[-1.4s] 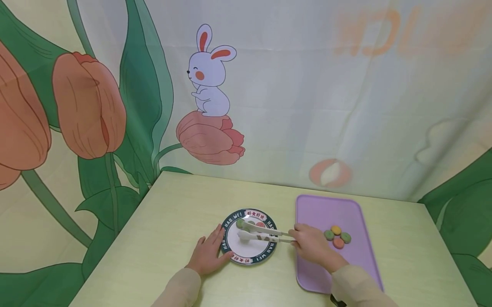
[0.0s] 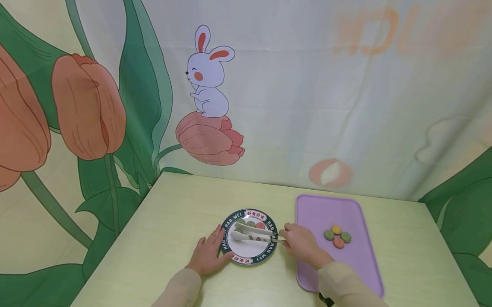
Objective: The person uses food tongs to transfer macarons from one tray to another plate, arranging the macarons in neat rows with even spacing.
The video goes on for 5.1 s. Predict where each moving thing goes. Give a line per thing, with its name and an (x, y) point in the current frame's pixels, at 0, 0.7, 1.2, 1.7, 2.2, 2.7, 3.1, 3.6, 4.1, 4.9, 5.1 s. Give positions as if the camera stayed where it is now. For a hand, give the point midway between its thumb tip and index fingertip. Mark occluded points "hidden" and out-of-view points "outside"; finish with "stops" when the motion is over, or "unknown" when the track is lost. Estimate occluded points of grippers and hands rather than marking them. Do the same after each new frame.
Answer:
white food tongs: (264, 234) (266, 234) (266, 235) (273, 237) (277, 239) (282, 241) (286, 242) (293, 242) (303, 241) (310, 241) (311, 241)
right hand: (273, 230) (276, 230) (279, 230) (284, 231) (287, 231) (292, 235) (298, 236) (304, 238) (312, 237) (316, 235) (318, 236)

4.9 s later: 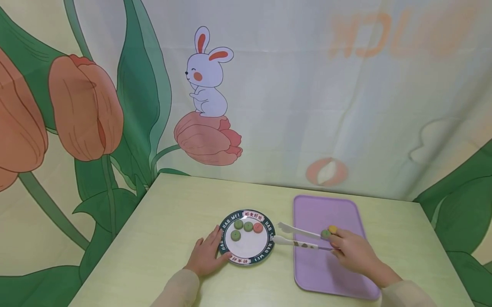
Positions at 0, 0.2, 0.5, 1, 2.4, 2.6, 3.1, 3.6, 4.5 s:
white food tongs: (308, 240) (310, 240) (314, 239) (318, 239) (333, 242) (334, 242) (341, 242) (346, 241) (352, 242)
right hand: (314, 233) (316, 235) (320, 235) (323, 236) (338, 243) (340, 244) (346, 244) (350, 243) (354, 246)

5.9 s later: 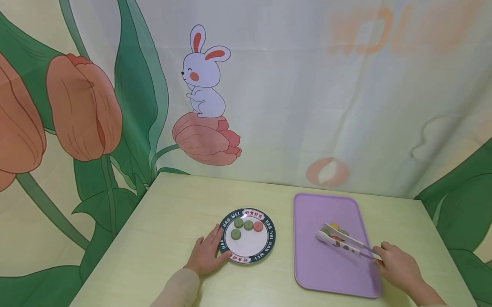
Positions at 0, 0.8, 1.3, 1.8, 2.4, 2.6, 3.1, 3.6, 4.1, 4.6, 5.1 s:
white food tongs: (351, 243) (349, 242) (348, 242) (346, 241) (339, 241) (336, 241) (330, 240) (322, 238) (314, 238) (306, 237) (300, 237)
green macaron: (325, 232) (323, 230) (321, 229) (319, 229) (312, 230) (310, 229) (304, 229) (295, 229) (287, 228) (279, 228) (272, 229)
right hand: (354, 247) (353, 245) (351, 244) (350, 244) (343, 243) (340, 242) (335, 240) (327, 238) (319, 236) (313, 237) (307, 236)

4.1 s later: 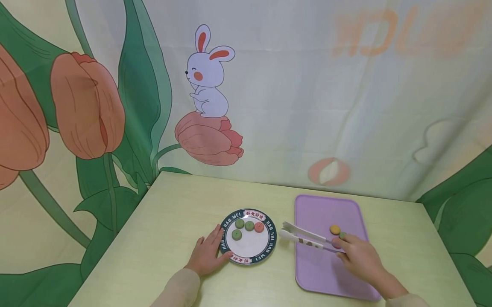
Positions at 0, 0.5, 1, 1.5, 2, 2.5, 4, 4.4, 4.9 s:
white food tongs: (315, 240) (307, 239) (301, 238) (293, 238) (287, 238) (284, 237) (275, 236) stops
green macaron: (288, 229) (280, 230) (273, 230) (266, 231) (260, 232) (256, 233) (248, 233) stops
right hand: (320, 238) (314, 238) (308, 237) (300, 236) (296, 235) (292, 235) (284, 233) stops

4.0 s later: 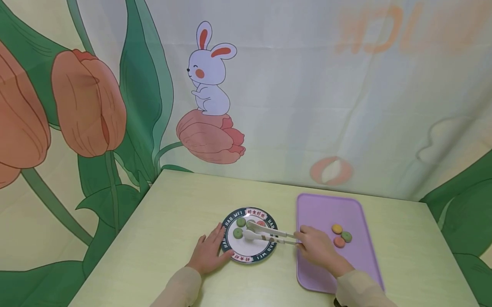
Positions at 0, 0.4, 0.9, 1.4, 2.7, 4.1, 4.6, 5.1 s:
white food tongs: (277, 235) (275, 235) (274, 236) (277, 235) (287, 238) (297, 238) (303, 239) (308, 240)
right hand: (286, 232) (284, 232) (284, 233) (286, 232) (296, 233) (307, 235) (313, 237) (317, 238)

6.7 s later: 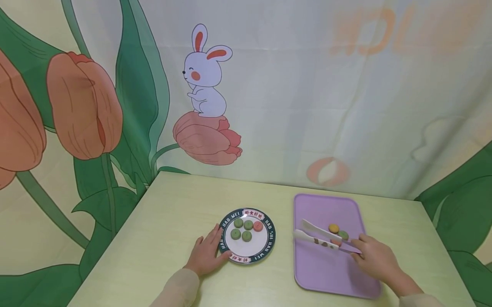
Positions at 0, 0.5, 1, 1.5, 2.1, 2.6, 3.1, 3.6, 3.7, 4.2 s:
white food tongs: (329, 239) (334, 239) (341, 239) (348, 242) (355, 244) (360, 246) (363, 249) stops
right hand: (334, 239) (340, 240) (346, 242) (353, 244) (359, 248) (363, 251) (365, 253) stops

